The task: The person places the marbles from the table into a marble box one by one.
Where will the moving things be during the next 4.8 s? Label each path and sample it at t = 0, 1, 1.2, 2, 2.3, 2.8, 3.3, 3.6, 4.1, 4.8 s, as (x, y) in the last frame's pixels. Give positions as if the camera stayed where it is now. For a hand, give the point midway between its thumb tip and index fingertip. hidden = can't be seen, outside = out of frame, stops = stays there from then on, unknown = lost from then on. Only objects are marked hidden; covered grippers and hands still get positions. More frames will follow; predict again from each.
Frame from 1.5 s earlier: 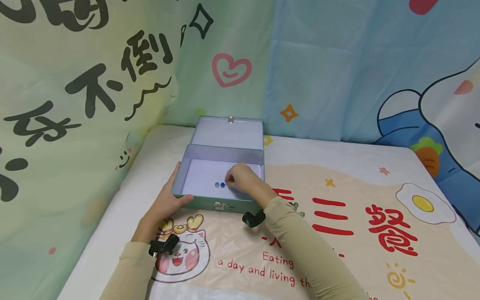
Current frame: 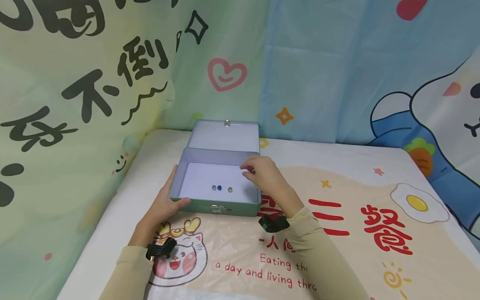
clear greenish glass marble: hidden hidden hidden hidden hidden (271, 207) (269, 203) (267, 201) (267, 198) (269, 181)
right hand: (248, 172) (276, 175) (278, 180) (279, 214) (279, 215) (276, 212) (274, 205) (271, 201) (271, 198) (273, 182)

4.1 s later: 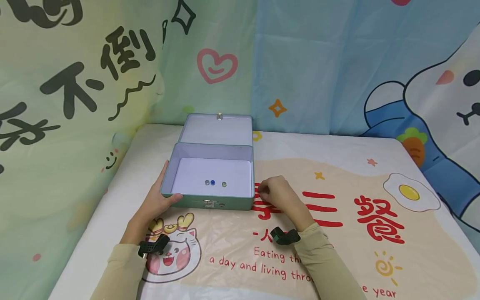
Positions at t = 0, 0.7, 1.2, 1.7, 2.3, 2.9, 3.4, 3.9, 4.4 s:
clear greenish glass marble: (260, 192) (262, 175) (261, 170) (255, 171) (230, 172) (217, 178) stops
right hand: (264, 192) (266, 176) (265, 170) (259, 171) (235, 172) (223, 177) stops

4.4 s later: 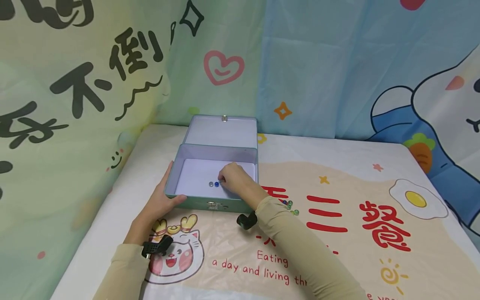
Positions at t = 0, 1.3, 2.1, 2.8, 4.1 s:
right hand: (227, 179) (225, 177) (263, 166) (286, 174) (295, 202)

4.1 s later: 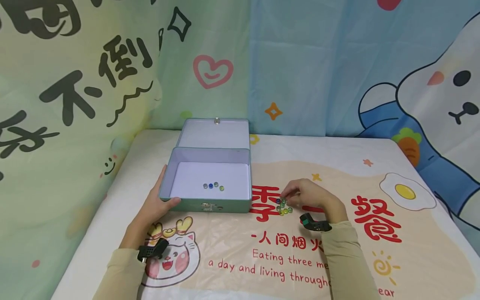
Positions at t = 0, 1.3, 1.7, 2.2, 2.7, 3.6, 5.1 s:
dark teal glass marble: (283, 199) (281, 192) (281, 189) (282, 186) (282, 185) (273, 174) (221, 180)
right hand: (288, 200) (286, 192) (285, 190) (285, 187) (285, 185) (277, 175) (226, 179)

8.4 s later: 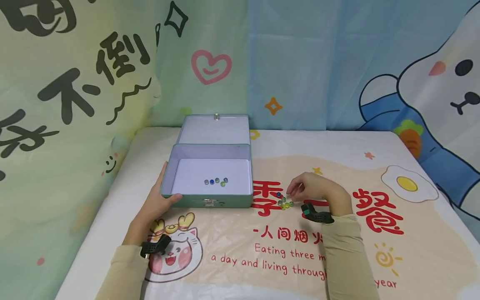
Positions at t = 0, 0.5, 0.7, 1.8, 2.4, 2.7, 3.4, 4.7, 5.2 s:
green glass marble: (291, 203) (290, 202) (289, 202) (286, 189) (281, 184) (277, 183) (270, 175) (230, 166) (217, 167)
right hand: (295, 196) (295, 201) (294, 201) (291, 188) (284, 184) (281, 183) (273, 176) (236, 167) (224, 166)

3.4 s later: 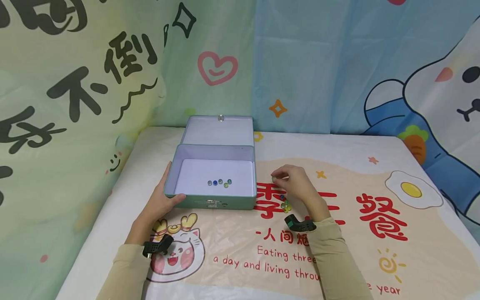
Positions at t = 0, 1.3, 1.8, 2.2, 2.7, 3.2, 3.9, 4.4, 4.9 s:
green glass marble: (274, 178) (234, 167) (221, 168) (219, 174) (221, 177) stops
right hand: (277, 178) (240, 168) (227, 167) (225, 173) (227, 177) (227, 177) (225, 171) (228, 159) (247, 163)

